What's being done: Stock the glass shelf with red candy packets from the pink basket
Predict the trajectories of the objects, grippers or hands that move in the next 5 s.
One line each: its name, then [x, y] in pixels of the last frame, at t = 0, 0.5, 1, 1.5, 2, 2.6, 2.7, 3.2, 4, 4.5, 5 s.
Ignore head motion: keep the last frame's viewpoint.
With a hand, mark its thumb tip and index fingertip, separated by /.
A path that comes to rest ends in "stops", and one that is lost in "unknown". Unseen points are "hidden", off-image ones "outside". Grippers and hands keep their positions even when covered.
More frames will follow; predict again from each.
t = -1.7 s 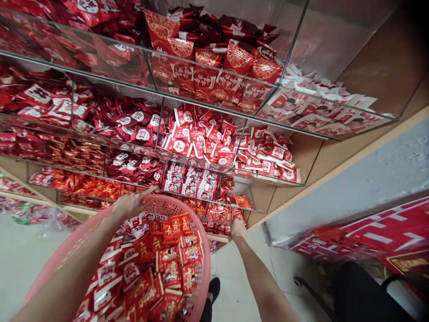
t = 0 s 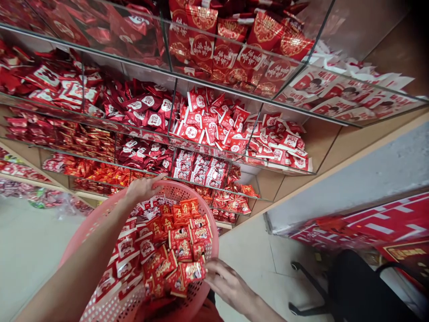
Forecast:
pink plastic basket: [141, 258] [140, 254] [140, 253] [141, 249] [140, 248] [139, 250] stops
red candy packet: hidden hidden hidden hidden hidden [232, 208] [231, 211] [213, 227] [197, 226] stops
right hand: [208, 280]/[202, 281] [211, 280]/[203, 280] [224, 252]/[217, 247] [234, 207]/[228, 200] [235, 207]/[229, 203] [238, 208]/[235, 211] [238, 212]/[236, 215] [225, 229]/[222, 232] [202, 217]/[204, 222] [202, 216]/[200, 218] [240, 210]/[239, 205]

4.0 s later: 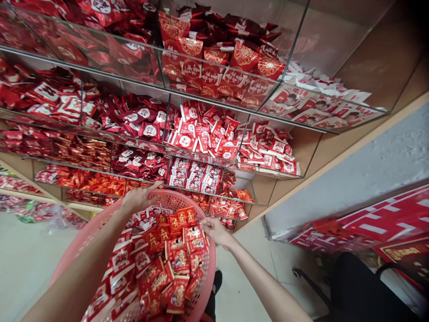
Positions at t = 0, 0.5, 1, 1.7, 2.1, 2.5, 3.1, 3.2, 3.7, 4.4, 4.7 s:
red candy packet: hidden hidden hidden hidden hidden hidden [213, 224] [202, 233] [190, 241] [179, 251] [185, 247]
right hand: [198, 225]/[201, 229] [199, 223]/[196, 226] [237, 216]/[235, 211] [243, 216]/[241, 212] [239, 214]/[241, 210] [243, 214]/[240, 213] [213, 222]/[218, 226] [202, 232]/[210, 234] [187, 241]/[195, 241] [179, 251]/[183, 242] [184, 245]/[188, 238]

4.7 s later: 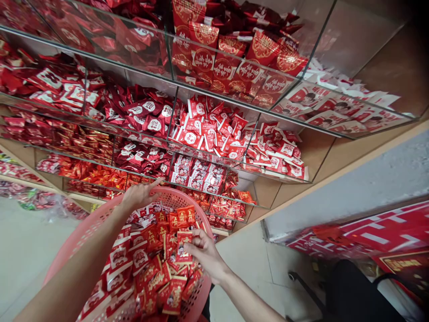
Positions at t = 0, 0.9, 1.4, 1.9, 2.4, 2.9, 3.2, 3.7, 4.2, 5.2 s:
red candy packet: [184, 247] [190, 246] [186, 257] [187, 259] [187, 257] [187, 258] [186, 259] [187, 259] hidden hidden
red candy packet: hidden hidden hidden hidden hidden hidden hidden [227, 223] [196, 246] [180, 254]
right hand: [183, 244]/[187, 237] [188, 245]/[191, 234] [183, 254]/[185, 238] [209, 224]/[210, 220] [239, 219]/[236, 218] unknown

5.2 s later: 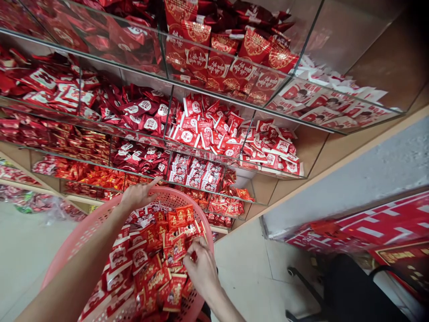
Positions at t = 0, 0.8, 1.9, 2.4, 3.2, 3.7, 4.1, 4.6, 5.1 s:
pink plastic basket: [133, 265] [131, 266] [135, 253] [133, 258] [132, 257] [131, 261] stops
red candy packet: [179, 251] [173, 256] [172, 256] [171, 257] [170, 256] [171, 256] [171, 256] hidden hidden
red candy packet: hidden hidden hidden hidden [225, 219] [212, 220] [197, 233] [174, 239] [170, 241]
right hand: [191, 256]/[188, 259] [185, 258]/[180, 250] unknown

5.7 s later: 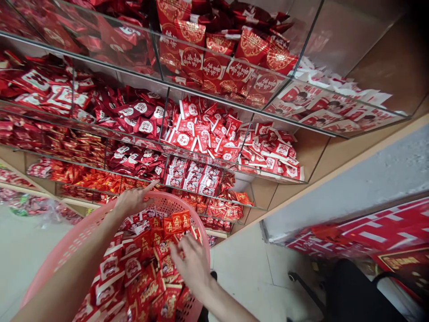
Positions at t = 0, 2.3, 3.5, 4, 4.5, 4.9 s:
pink plastic basket: [123, 271] [124, 271] [126, 278] [126, 281] [127, 287] [124, 293]
right hand: [174, 245]/[177, 252] [237, 214]/[235, 215] [167, 291]/[151, 304] [157, 294]/[146, 300] [206, 264]/[212, 250] [202, 295]/[191, 289]

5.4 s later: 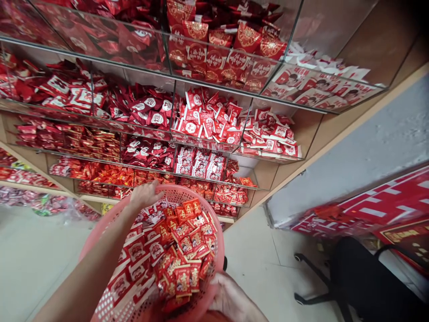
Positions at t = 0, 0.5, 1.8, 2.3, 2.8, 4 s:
pink plastic basket: [152, 259] [157, 249] [141, 251] [141, 252] [140, 254] [146, 262]
left hand: [164, 191]/[157, 186] [167, 177]/[163, 181] [153, 188]/[143, 189] [153, 191]/[145, 192] [155, 189]/[145, 190] [157, 186]/[147, 185]
right hand: [211, 282]/[201, 277] [218, 288]/[217, 274] [234, 193]/[233, 194] [227, 185]/[226, 186] [229, 183]/[228, 184] [203, 250]/[204, 253]

